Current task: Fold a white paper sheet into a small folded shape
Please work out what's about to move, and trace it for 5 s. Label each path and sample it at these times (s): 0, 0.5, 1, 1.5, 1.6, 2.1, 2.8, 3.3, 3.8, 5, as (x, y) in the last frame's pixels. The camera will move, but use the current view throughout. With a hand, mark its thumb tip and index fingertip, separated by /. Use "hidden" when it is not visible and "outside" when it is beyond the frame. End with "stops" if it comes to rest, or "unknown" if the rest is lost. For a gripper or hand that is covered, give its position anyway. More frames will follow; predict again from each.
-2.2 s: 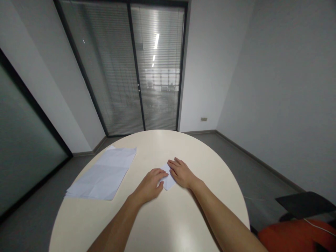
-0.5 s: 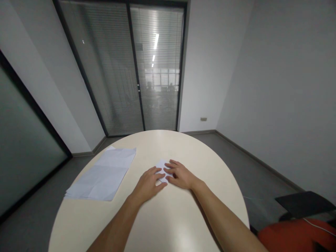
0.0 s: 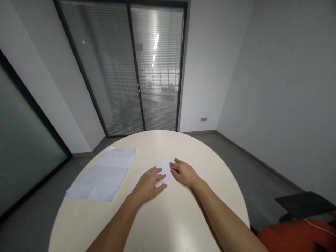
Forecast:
left hand: (165, 185)/(166, 176) (164, 183)/(165, 174) (163, 183)/(165, 175) (162, 182)/(164, 176) (162, 182)/(165, 176) (162, 182)/(164, 176) (162, 178)/(164, 177) (160, 176)/(163, 176) (158, 173)/(161, 174) (156, 173)/(159, 169)
right hand: (172, 171)/(168, 171) (172, 173)/(170, 176) (167, 184)/(165, 174) (168, 186)/(165, 181) (168, 186)/(164, 182) (168, 187)/(167, 187) (166, 181)/(164, 181) (168, 175)/(168, 177) (170, 171)/(170, 173) (172, 169)/(166, 168)

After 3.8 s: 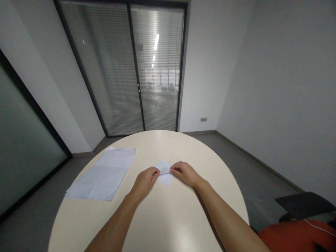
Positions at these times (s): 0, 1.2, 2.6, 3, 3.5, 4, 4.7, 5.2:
left hand: (158, 173)/(160, 174) (156, 173)/(159, 169) (155, 175)/(161, 174) (155, 176)/(162, 175) (159, 180)/(164, 176) (164, 181)/(166, 174) (165, 181)/(165, 177) (161, 177)/(163, 176)
right hand: (170, 170)/(170, 173) (172, 169)/(166, 168) (169, 175)/(165, 172) (168, 179)/(163, 175) (167, 177)/(163, 176) (169, 174)/(165, 173) stops

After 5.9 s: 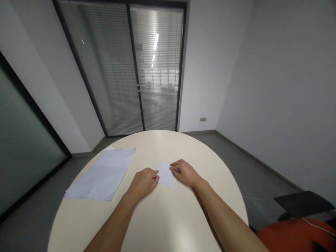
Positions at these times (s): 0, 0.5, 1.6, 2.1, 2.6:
left hand: (157, 177)/(159, 178) (154, 178)/(157, 179) (157, 174)/(158, 174) (157, 174)/(158, 170) (159, 176)/(158, 168)
right hand: (173, 171)/(168, 171) (174, 171)/(170, 172) (175, 168)/(172, 169) (179, 169)/(173, 170) (182, 171)/(173, 173)

